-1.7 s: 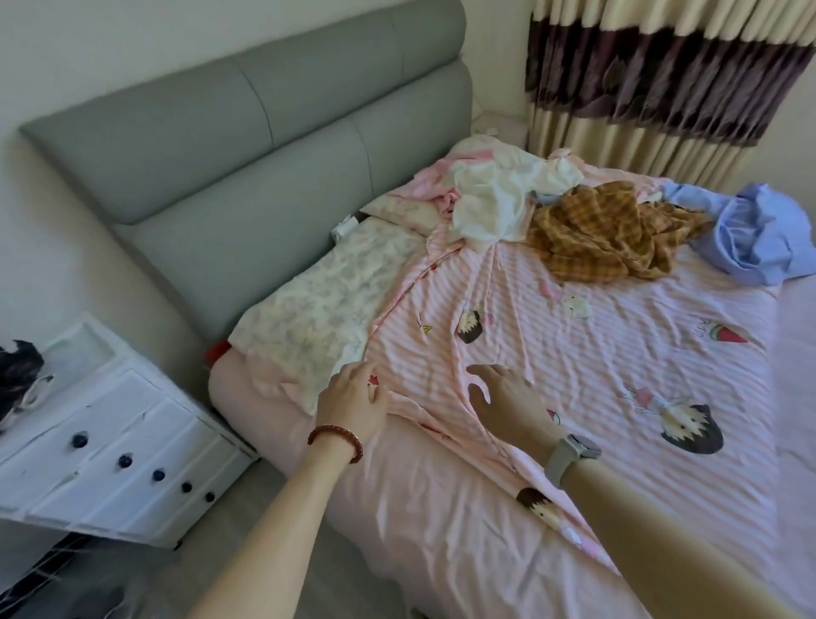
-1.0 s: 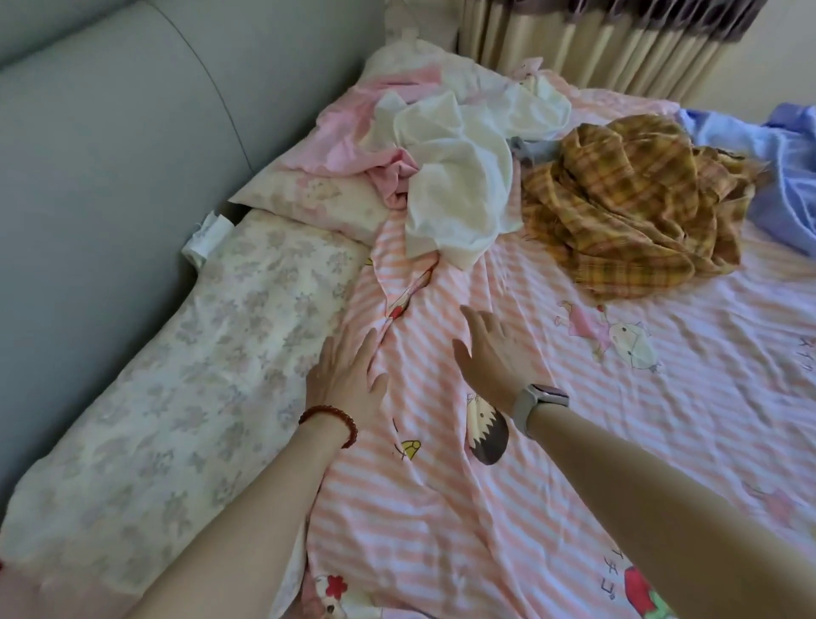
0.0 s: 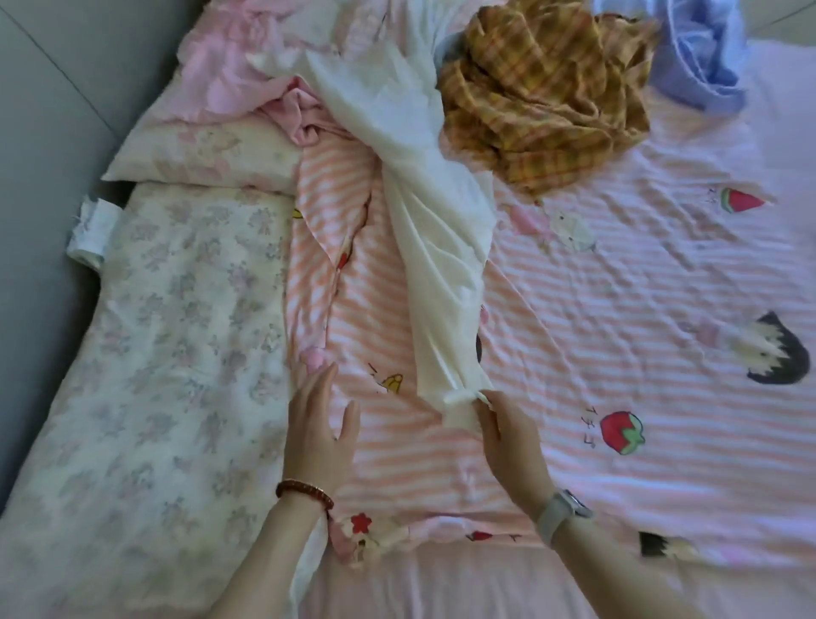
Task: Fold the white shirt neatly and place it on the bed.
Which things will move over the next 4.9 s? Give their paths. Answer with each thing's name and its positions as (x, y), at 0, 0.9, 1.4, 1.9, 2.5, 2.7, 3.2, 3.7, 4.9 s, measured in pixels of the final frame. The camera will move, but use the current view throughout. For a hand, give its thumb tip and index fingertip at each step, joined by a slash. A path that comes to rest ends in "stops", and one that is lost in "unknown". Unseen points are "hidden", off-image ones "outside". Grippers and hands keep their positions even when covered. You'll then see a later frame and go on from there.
white button-up shirt: (427, 204) (592, 366) (571, 361) (611, 435) (556, 444) (539, 458) (525, 447) (589, 530) outside
left hand: (352, 399)/(338, 363) (626, 471)/(633, 421) (583, 430)/(581, 431) (628, 556)/(609, 546) (549, 522)/(535, 494) (520, 593)/(501, 573) (529, 504)/(545, 481) (651, 499)/(637, 490) unknown
right hand: (480, 405)/(471, 401) (728, 581)/(732, 542) (686, 499)/(680, 508) (726, 607)/(726, 565) (658, 576)/(636, 544) (616, 530)/(622, 485) (606, 589)/(593, 556) (676, 525)/(663, 515) unknown

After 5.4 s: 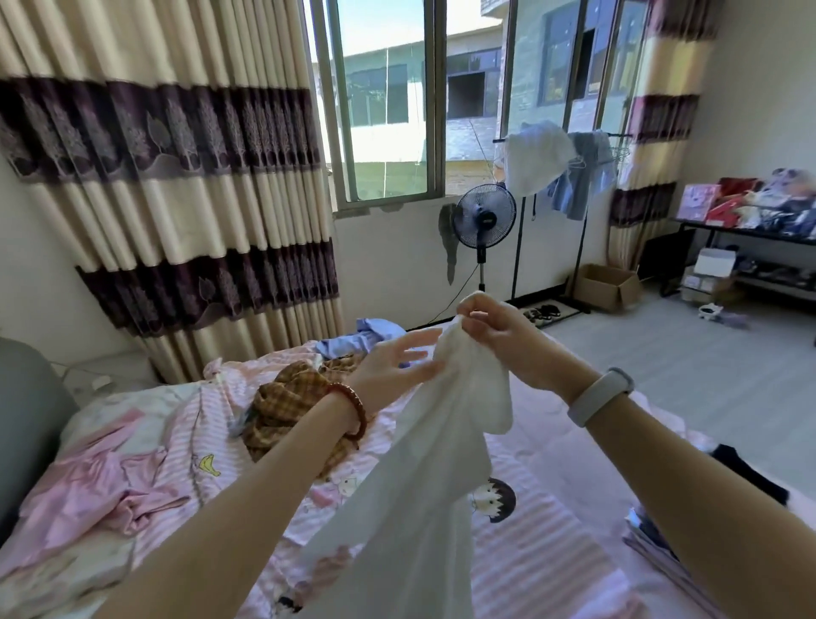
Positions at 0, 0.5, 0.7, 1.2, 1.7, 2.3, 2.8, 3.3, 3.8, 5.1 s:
white button-up shirt: (414, 491) (491, 359) (499, 351) (482, 377) (458, 384) (461, 444) (460, 604) outside outside (440, 598)
left hand: (441, 364)/(448, 337) (459, 188)/(440, 188) (454, 186)/(444, 188) (461, 245)/(431, 219) (410, 214)/(401, 219) (407, 316)/(387, 310) (398, 469)/(401, 439) outside outside (359, 556)/(335, 543)
right hand: (460, 319)/(460, 323) (511, 190)/(505, 156) (534, 193)/(519, 167) (531, 239)/(517, 230) (522, 245)/(515, 242) (509, 306)/(506, 308) (555, 483)/(574, 495) outside outside (428, 538)/(420, 516)

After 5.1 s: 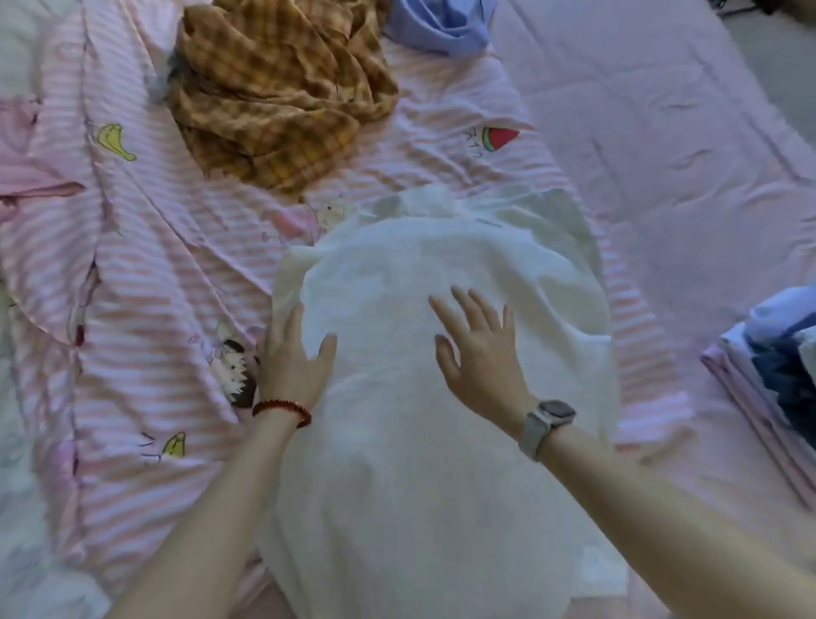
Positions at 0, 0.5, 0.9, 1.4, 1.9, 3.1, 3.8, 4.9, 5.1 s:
white button-up shirt: (440, 408) (452, 409) (448, 405) (444, 403) (478, 400) (526, 463) hidden (509, 512) (456, 371)
left hand: (329, 328)/(296, 301) (283, 448)/(258, 426) (364, 522)/(370, 510) (270, 452)/(272, 458) (348, 454)/(339, 456) (466, 353)/(507, 278) unknown
right hand: (440, 335)/(434, 298) (435, 416)/(428, 394) (373, 430)/(362, 409) (380, 406)/(378, 414) (591, 374)/(585, 389) (536, 392)/(494, 396) unknown

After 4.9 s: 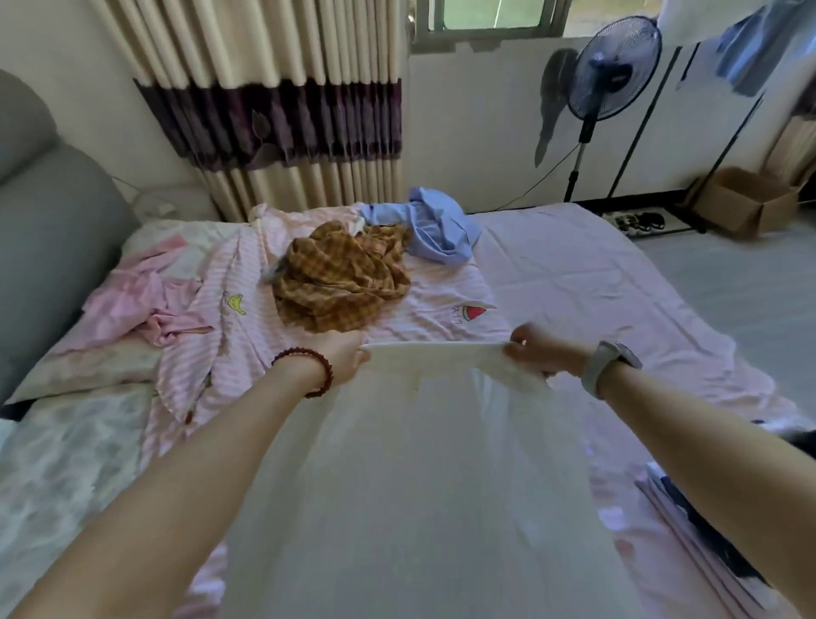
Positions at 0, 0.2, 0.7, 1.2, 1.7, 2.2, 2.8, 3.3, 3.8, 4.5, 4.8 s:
white button-up shirt: (427, 504) (420, 448) (408, 462) (407, 489) (409, 473) (400, 483) (402, 483) (397, 490) (402, 484) (404, 478) (414, 465)
left hand: (367, 346)/(353, 352) (361, 318)/(351, 321) (389, 365)/(384, 344) (424, 436)/(429, 417) (461, 480)/(466, 487) (490, 491)/(470, 467) (469, 484)/(473, 485) (418, 515)/(427, 514) (428, 451)/(413, 446) (382, 375)/(375, 375) (404, 352)/(404, 356)
right hand: (513, 351)/(519, 366) (467, 331)/(463, 339) (444, 347)/(449, 334) (543, 454)/(545, 447) (524, 575)/(497, 540) (534, 618)/(521, 590) (519, 604)/(518, 609) outside (504, 477)/(496, 463) (464, 424)/(463, 431) (480, 419)/(480, 426)

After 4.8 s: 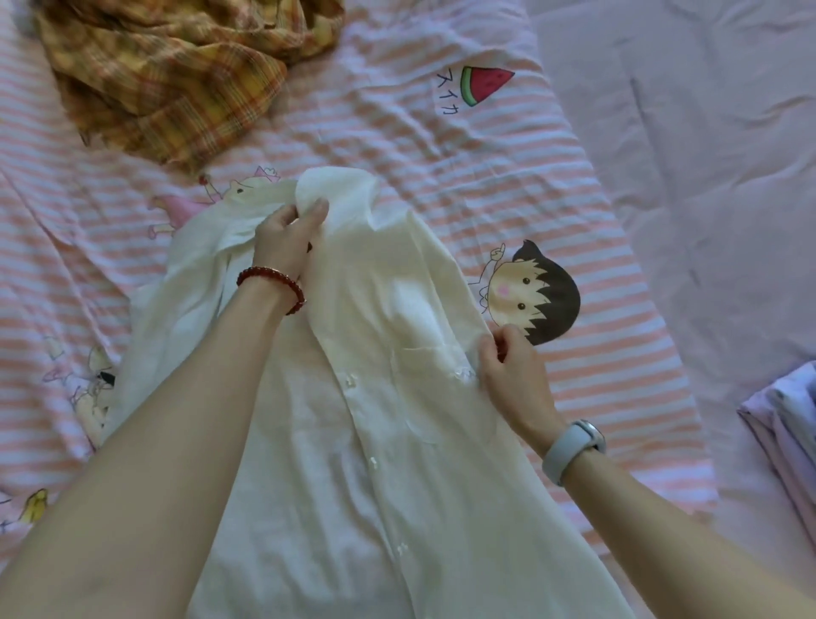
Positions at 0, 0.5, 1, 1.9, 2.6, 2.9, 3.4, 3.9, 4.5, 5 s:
white button-up shirt: (351, 440) (343, 422) (335, 404) (328, 388) (324, 395) (326, 422) (349, 460) (300, 517) (345, 509) (371, 483)
left hand: (324, 202)/(327, 211) (304, 245)/(320, 234) (258, 187)/(260, 205) (233, 185)/(232, 186) (220, 181)/(205, 200) (210, 205)/(211, 201) (143, 537)/(122, 523) (176, 601)/(151, 603) outside outside
right hand: (484, 335)/(482, 351) (387, 214)/(405, 177) (346, 205)/(351, 177) (432, 175)/(429, 188) (414, 179)/(415, 185) (355, 233)/(355, 205) (240, 429)/(233, 414) (223, 387)/(227, 404) (335, 474)/(344, 476) (439, 566)/(436, 573)

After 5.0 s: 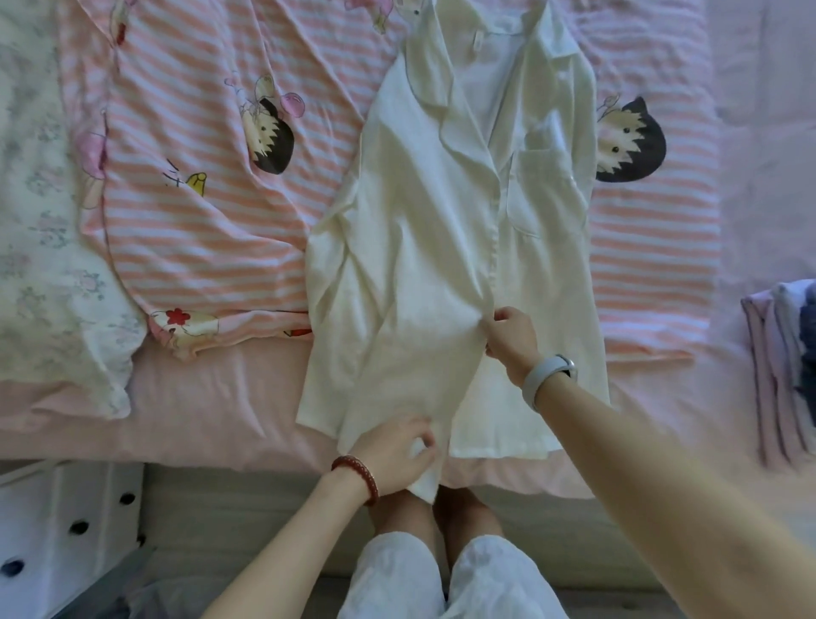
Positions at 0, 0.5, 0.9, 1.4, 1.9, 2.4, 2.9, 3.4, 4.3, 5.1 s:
white button-up shirt: (459, 243) (464, 250) (463, 256) (465, 255) (469, 255) (464, 261) (467, 242) (451, 223) (451, 230) (458, 229)
left hand: (434, 440)/(433, 437) (384, 362)/(377, 359) (412, 362)/(389, 345) (389, 314)/(386, 316) (315, 307)/(321, 314) (334, 366)/(334, 376) (317, 290)/(319, 300) (191, 217)/(190, 221) (297, 320)/(285, 284) (218, 288)/(203, 296)
right hand: (487, 323)/(482, 328) (488, 395)/(494, 409) (510, 429)/(517, 446) (535, 431)/(530, 435) (508, 421)/(501, 432) (473, 399)/(457, 356) (413, 323)/(403, 292) (393, 285)/(387, 260) (356, 270)/(351, 265) (383, 302)/(390, 281)

